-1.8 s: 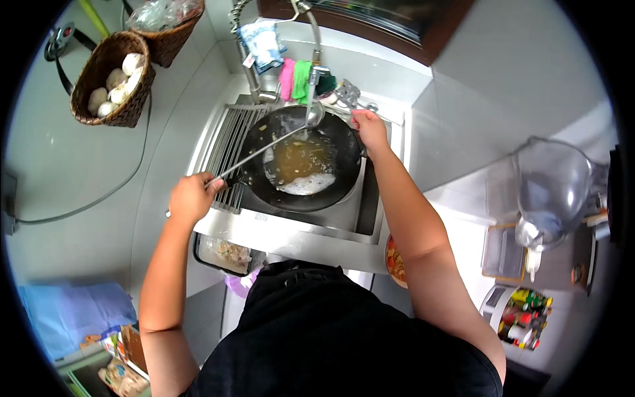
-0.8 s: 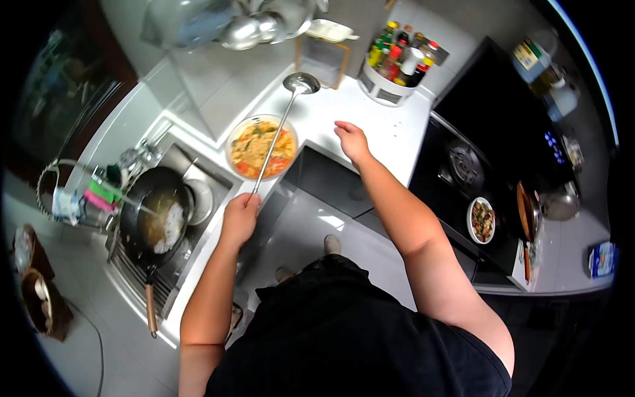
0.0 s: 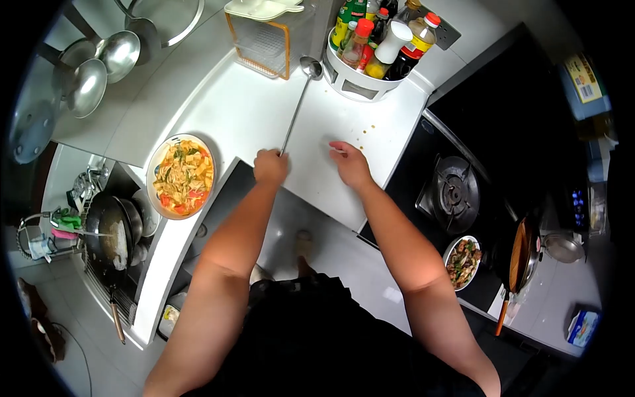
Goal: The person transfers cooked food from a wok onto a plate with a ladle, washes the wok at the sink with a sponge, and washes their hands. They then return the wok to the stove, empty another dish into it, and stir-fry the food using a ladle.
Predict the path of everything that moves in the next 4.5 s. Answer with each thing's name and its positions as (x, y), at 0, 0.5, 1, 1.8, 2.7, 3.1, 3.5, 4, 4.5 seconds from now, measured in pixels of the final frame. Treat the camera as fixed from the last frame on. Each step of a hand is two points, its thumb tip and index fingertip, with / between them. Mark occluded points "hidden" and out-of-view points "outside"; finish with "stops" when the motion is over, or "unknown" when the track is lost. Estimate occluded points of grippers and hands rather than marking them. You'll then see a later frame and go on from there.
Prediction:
black wok with wooden handle: (107, 238) (107, 238) (107, 238) (107, 238) (115, 240) (117, 238) (111, 242) (118, 241) (98, 218)
bowl of tomato and egg: (182, 177) (182, 177) (175, 176) (123, 199) stops
dark green scouring sponge: (71, 200) (71, 200) (71, 200) (71, 200) (71, 200) (60, 204) (79, 215) (66, 200) (47, 186)
left hand: (283, 154)/(278, 160) (269, 164)/(261, 154) (160, 212)/(164, 201) (104, 299)/(101, 293) (112, 301)/(106, 301) (123, 315)/(116, 311) (115, 317)/(111, 313) (117, 325)/(114, 318) (114, 321)/(111, 319)
right hand: (331, 152)/(331, 146) (285, 150)/(287, 142) (216, 175)/(222, 167) (99, 242)/(104, 241) (74, 206)/(71, 193) (61, 207)/(59, 201) (70, 204)/(73, 204) (56, 184)/(59, 186) (36, 171)/(41, 170)

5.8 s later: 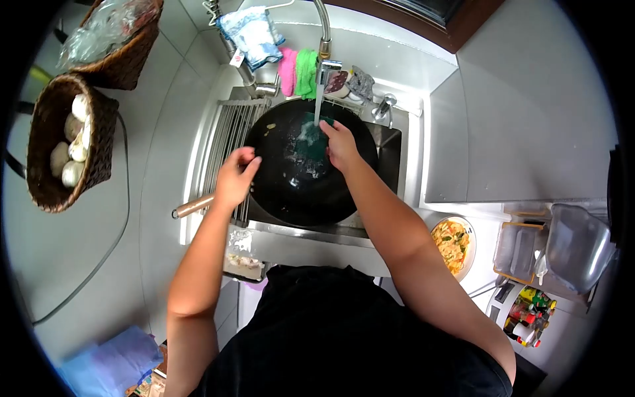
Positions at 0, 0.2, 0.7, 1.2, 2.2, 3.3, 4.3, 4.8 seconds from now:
dark green scouring sponge: (313, 141) (318, 150) (379, 142) (366, 145) (299, 161) hidden (252, 166) (305, 138)
left hand: (259, 163)/(251, 152) (315, 130)/(321, 132) (377, 123)/(379, 128) (356, 130)/(361, 131) (229, 199)/(215, 199) (210, 202)/(207, 198) stops
right hand: (321, 122)/(317, 121) (331, 124)/(328, 125) (403, 111)/(390, 95) (396, 105)/(397, 99) (297, 171)/(297, 164) (297, 158)/(296, 145) (254, 165)/(254, 157) (289, 148)/(287, 138)

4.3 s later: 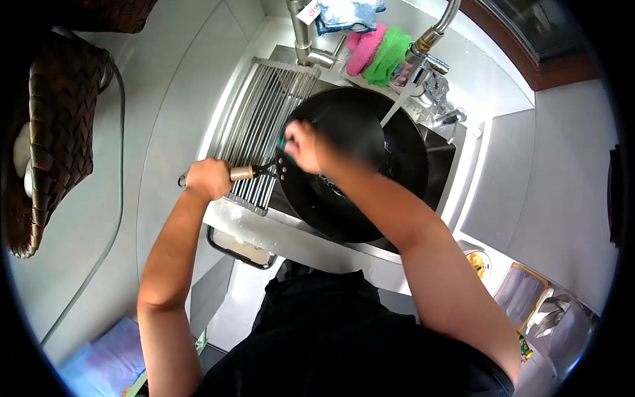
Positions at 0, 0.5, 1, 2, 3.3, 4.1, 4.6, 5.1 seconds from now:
dark green scouring sponge: (284, 144) (353, 126) (410, 114) (329, 161) (309, 158) (304, 188) (284, 168) hidden
right hand: (289, 148)/(292, 138) (332, 133)/(332, 120) (389, 132)/(389, 128) (334, 170)/(327, 154) (316, 159)/(314, 156) (312, 194)/(307, 187) (276, 151)/(281, 149) (392, 198)/(391, 186)

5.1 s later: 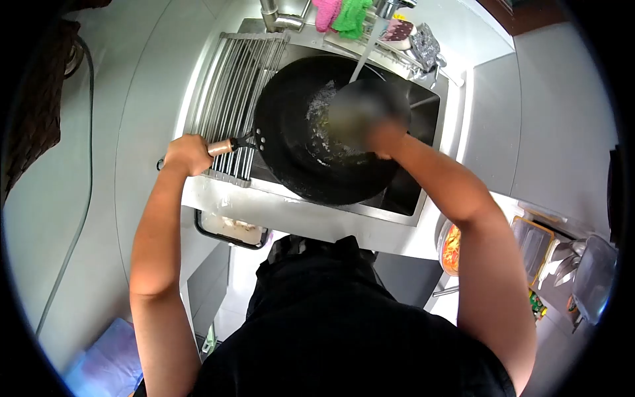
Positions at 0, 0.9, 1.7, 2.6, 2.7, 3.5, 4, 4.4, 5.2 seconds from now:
black wok with wooden handle: (331, 130) (335, 133) (443, 196) (355, 146) (351, 144) (333, 127) stops
dark green scouring sponge: hidden hidden (499, 158) (431, 127) (396, 127) (341, 92) (316, 79) (304, 88) (282, 105)
left hand: (202, 159)/(202, 155) (206, 144)/(207, 137) (273, 222)/(245, 220) (206, 166)/(208, 150) (216, 158)/(214, 142) (239, 154)/(212, 147) (235, 154)/(211, 146) (209, 151)/(210, 147) (210, 149)/(210, 149)
right hand: (381, 154)/(378, 143) (351, 130)/(350, 113) (493, 164)/(502, 152) (425, 137)/(433, 123) (390, 140)/(398, 125) (315, 106)/(314, 95) (317, 86)/(320, 80) (317, 164)/(313, 162) (286, 120)/(288, 115)

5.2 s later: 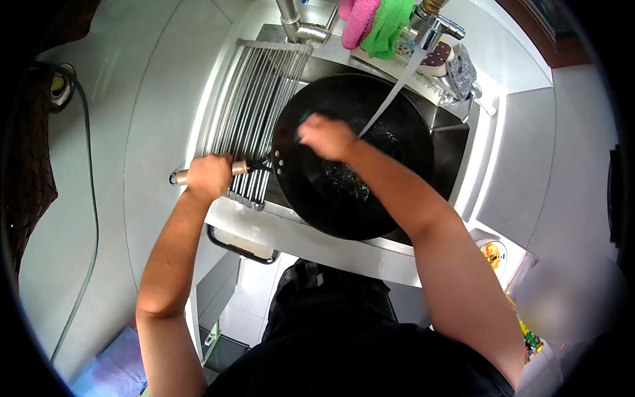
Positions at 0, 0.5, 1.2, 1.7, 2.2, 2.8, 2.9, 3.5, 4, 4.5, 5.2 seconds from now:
black wok with wooden handle: (352, 157) (359, 156) (360, 176) (352, 170) (352, 165) (361, 165) (362, 163) (381, 176) (397, 203) (366, 277) outside
dark green scouring sponge: (302, 125) (304, 107) (292, 192) hidden hidden (360, 146) (346, 152) (363, 134) (432, 35) (417, 51) hidden
left hand: (223, 170)/(224, 169) (224, 169)/(224, 167) (225, 170)/(225, 168) (227, 173)/(228, 170) (228, 172)/(228, 170) (228, 173)/(227, 169) (226, 170)/(225, 168) (229, 179)/(226, 175) (230, 197)/(226, 194) (223, 229)/(220, 213) (316, 340)/(304, 338)
right hand: (305, 142)/(307, 136) (314, 127)/(304, 123) (298, 207)/(291, 196) (347, 149)/(345, 137) (365, 129)/(369, 116) (360, 157)/(363, 140) (351, 170)/(344, 152) (358, 128)/(360, 124) (425, 34)/(418, 32) (384, 90)/(387, 94) (486, 292)/(505, 276)

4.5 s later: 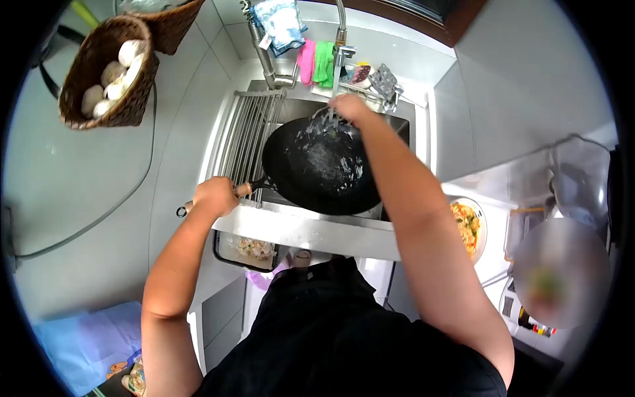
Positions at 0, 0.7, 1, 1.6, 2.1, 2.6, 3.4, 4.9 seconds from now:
black wok with wooden handle: (321, 165) (354, 254) (384, 348) outside outside outside hidden hidden
left hand: (233, 201)/(230, 193) (310, 277)/(300, 277) (333, 305)/(325, 304) outside/(397, 394) outside outside (304, 153)/(310, 149) (292, 100)/(300, 101)
right hand: (329, 102)/(333, 106) (440, 195)/(453, 183) (421, 284)/(430, 272) outside outside outside (340, 178)/(351, 164) (330, 124)/(327, 125)

